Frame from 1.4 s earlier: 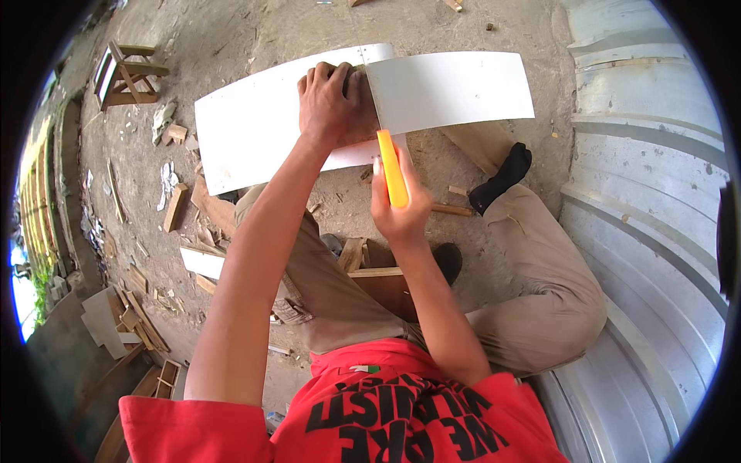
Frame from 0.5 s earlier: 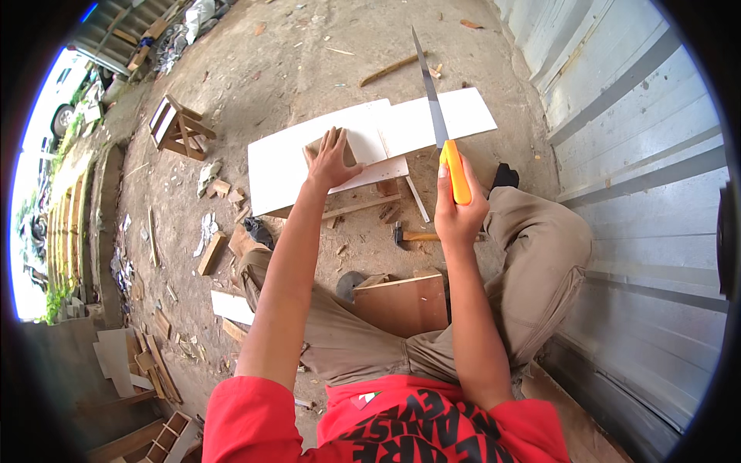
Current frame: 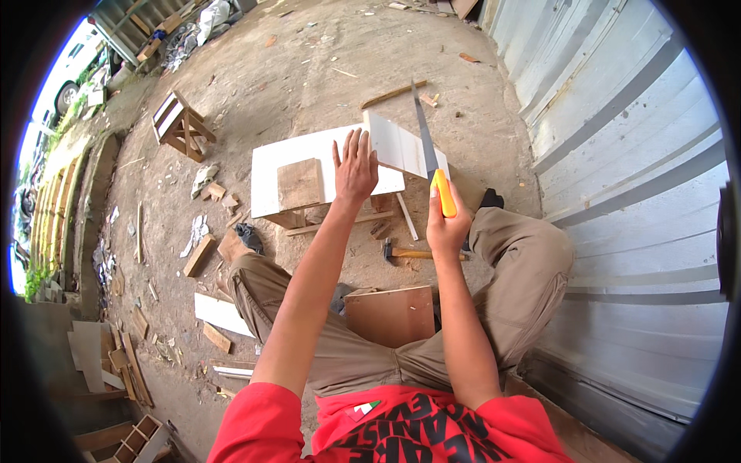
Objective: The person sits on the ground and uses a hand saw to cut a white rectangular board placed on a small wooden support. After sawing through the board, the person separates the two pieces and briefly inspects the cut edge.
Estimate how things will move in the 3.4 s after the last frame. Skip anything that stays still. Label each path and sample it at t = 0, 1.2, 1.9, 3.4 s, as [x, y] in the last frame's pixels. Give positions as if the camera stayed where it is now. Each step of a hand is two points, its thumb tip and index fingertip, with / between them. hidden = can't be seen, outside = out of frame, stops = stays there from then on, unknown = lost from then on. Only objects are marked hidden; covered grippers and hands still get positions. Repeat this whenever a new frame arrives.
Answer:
hand saw with orange handle: [434, 166] [424, 176] [443, 191] [433, 182]
white rectangular board: [399, 148] [332, 134] [460, 139] [382, 166]
left hand: [375, 154]/[364, 134] [246, 184]/[256, 174] [380, 145]/[367, 123] [367, 167]/[363, 183]
right hand: [435, 191]/[443, 178] [408, 153]/[411, 161] [449, 155]/[446, 151] [424, 215]/[433, 200]

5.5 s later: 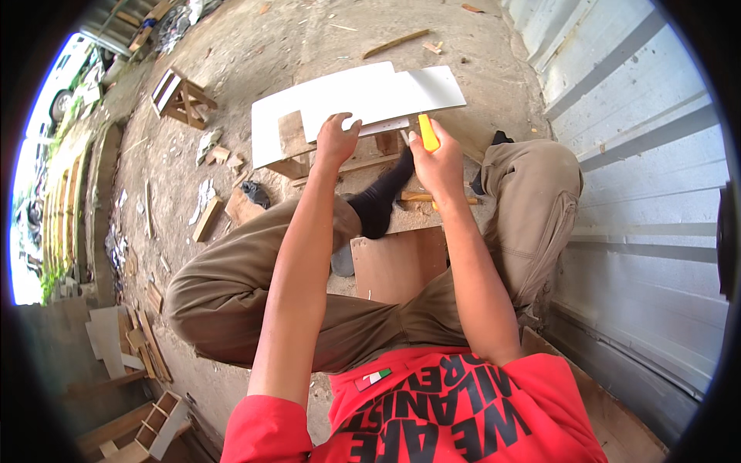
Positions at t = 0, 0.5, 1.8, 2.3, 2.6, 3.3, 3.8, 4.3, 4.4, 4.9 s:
hand saw with orange handle: [423, 115] [417, 115] [460, 122] [502, 166] [506, 169] [533, 188] [530, 189] [528, 175] [524, 168] [475, 133]
hammer with wooden handle: [421, 198] [421, 198] [421, 198] [430, 198] [430, 201] [431, 202] [442, 208] [478, 173] [486, 176] [486, 176]
left hand: [359, 121]/[348, 116] [350, 122]/[342, 129] [396, 135]/[393, 132] [402, 206]/[389, 191] [402, 208]/[390, 195] [400, 203]/[390, 197] [420, 194]/[407, 195] [454, 157]/[441, 153] [454, 150]/[442, 150] [355, 111]/[346, 108]
right hand: [411, 134]/[423, 124] [406, 138]/[422, 124] [477, 141]/[479, 128] [510, 167]/[510, 163] [513, 175]/[513, 171] [538, 190]/[538, 189] [539, 192]/[539, 190] [534, 178]/[534, 175] [529, 170]/[530, 167] [489, 143]/[490, 131]

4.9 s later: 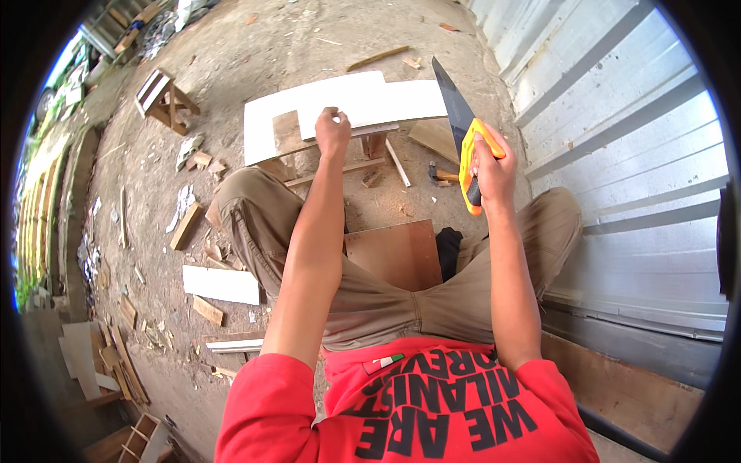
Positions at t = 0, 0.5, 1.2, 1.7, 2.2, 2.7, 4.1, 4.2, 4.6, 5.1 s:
hand saw with orange handle: [463, 127] [425, 144] [422, 136] [447, 126] [437, 133] [434, 90] [415, 86] [416, 92] [418, 88] [420, 98]
white rectangular board: [376, 108] [372, 109] [372, 109] [372, 98] [374, 96] [371, 101] [370, 100] [371, 97] [378, 88] [378, 97]
square brown wood block: [288, 131] [285, 132] [280, 113] [261, 136] stops
left hand: [345, 114]/[335, 112] [289, 149]/[271, 159] [269, 130]/[263, 135] [332, 103]/[309, 96] [364, 100]/[335, 96] [365, 106]/[339, 99] [364, 109]/[339, 100] [362, 104]/[338, 96] [371, 98]/[359, 88] [393, 94]/[388, 94]
right hand: [476, 135]/[475, 127] [433, 164]/[437, 150] [440, 157]/[438, 145] [454, 151]/[459, 138] [447, 156]/[454, 141] [447, 95]/[451, 91] [420, 99]/[427, 92] [421, 110]/[429, 100] [418, 104]/[429, 97] [422, 114]/[429, 108]

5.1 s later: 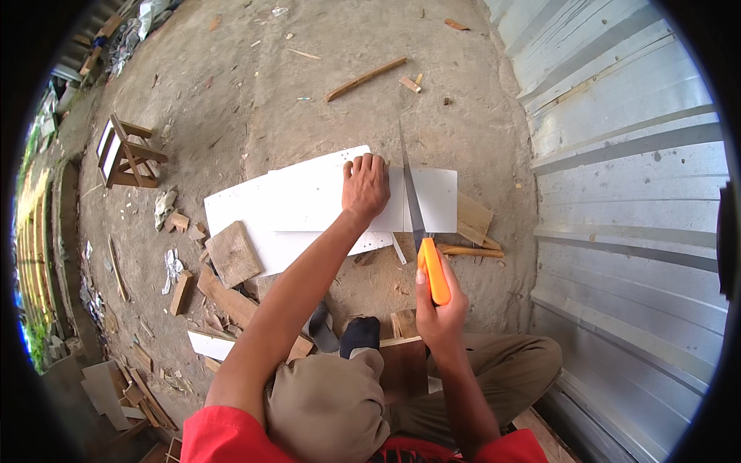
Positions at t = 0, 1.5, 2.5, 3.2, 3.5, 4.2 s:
hand saw with orange handle: [420, 231] [410, 207] [415, 230] [423, 257] [409, 190] [410, 254]
left hand: [385, 169]/[378, 164] [362, 176]/[369, 153] [376, 178]/[359, 161] [374, 179]/[361, 161] [376, 173]/[361, 157] [363, 183]/[348, 166]
right hand: [421, 270]/[431, 247] [402, 241]/[409, 236] [423, 270]/[430, 252] [428, 288]/[434, 265] [415, 221]/[419, 211] [420, 304]/[447, 277]

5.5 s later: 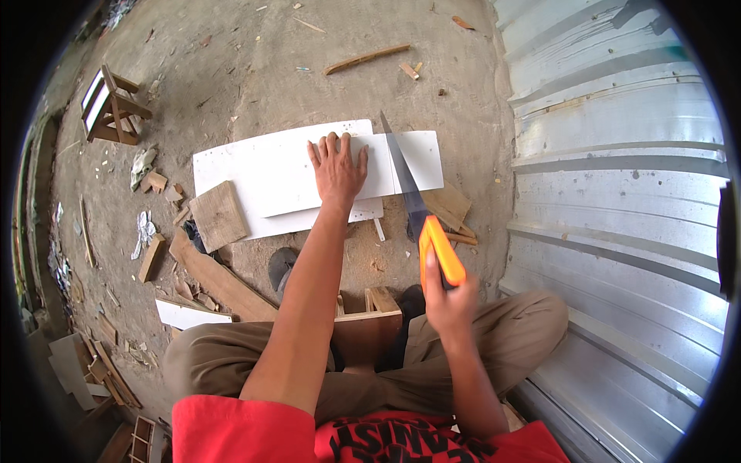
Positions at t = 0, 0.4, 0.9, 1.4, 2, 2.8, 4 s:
hand saw with orange handle: [418, 214] [421, 238] [400, 141] [405, 170] [399, 210] [400, 220] [464, 188]
white rectangular board: [351, 174] [356, 174] [353, 156] [355, 174] [349, 209] [350, 197] [346, 185]
left hand: [367, 152]/[348, 136] [367, 149]/[349, 136] [363, 131]/[342, 118] [368, 155]/[349, 136] [353, 188]/[317, 168] [351, 176]/[321, 159] [305, 178]/[266, 166]
right hand: [431, 253]/[429, 258] [426, 277]/[424, 279] [408, 167]/[407, 176] [402, 207]/[403, 220] [395, 251]/[396, 264] [396, 262]/[398, 272] [436, 199]/[441, 208]

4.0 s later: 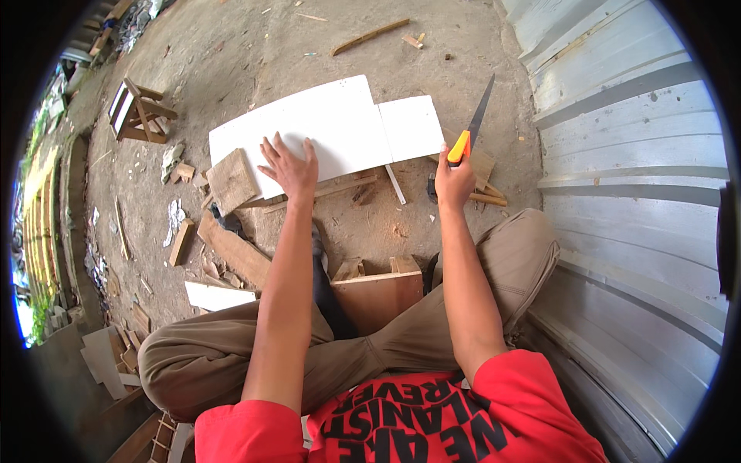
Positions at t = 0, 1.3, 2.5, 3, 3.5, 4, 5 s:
hand saw with orange handle: [470, 131] [532, 148] [547, 209] [435, 199] [421, 193] [429, 198] [420, 179]
white rectangular board: [351, 145] [401, 137] [382, 151] [362, 143] [370, 140] [365, 143] [361, 144]
left hand: [310, 141]/[272, 136] [326, 101]/[305, 89] [424, 145]/[394, 121] [382, 114]/[359, 118] [376, 110]/[364, 112] [382, 109]/[369, 112] [372, 106]/[366, 108]
right hand: [442, 145]/[451, 156] [520, 126]/[529, 145] [544, 204]/[523, 209] [421, 253]/[421, 260] [412, 243]/[415, 256] [428, 243]/[430, 258] [421, 216]/[423, 238]

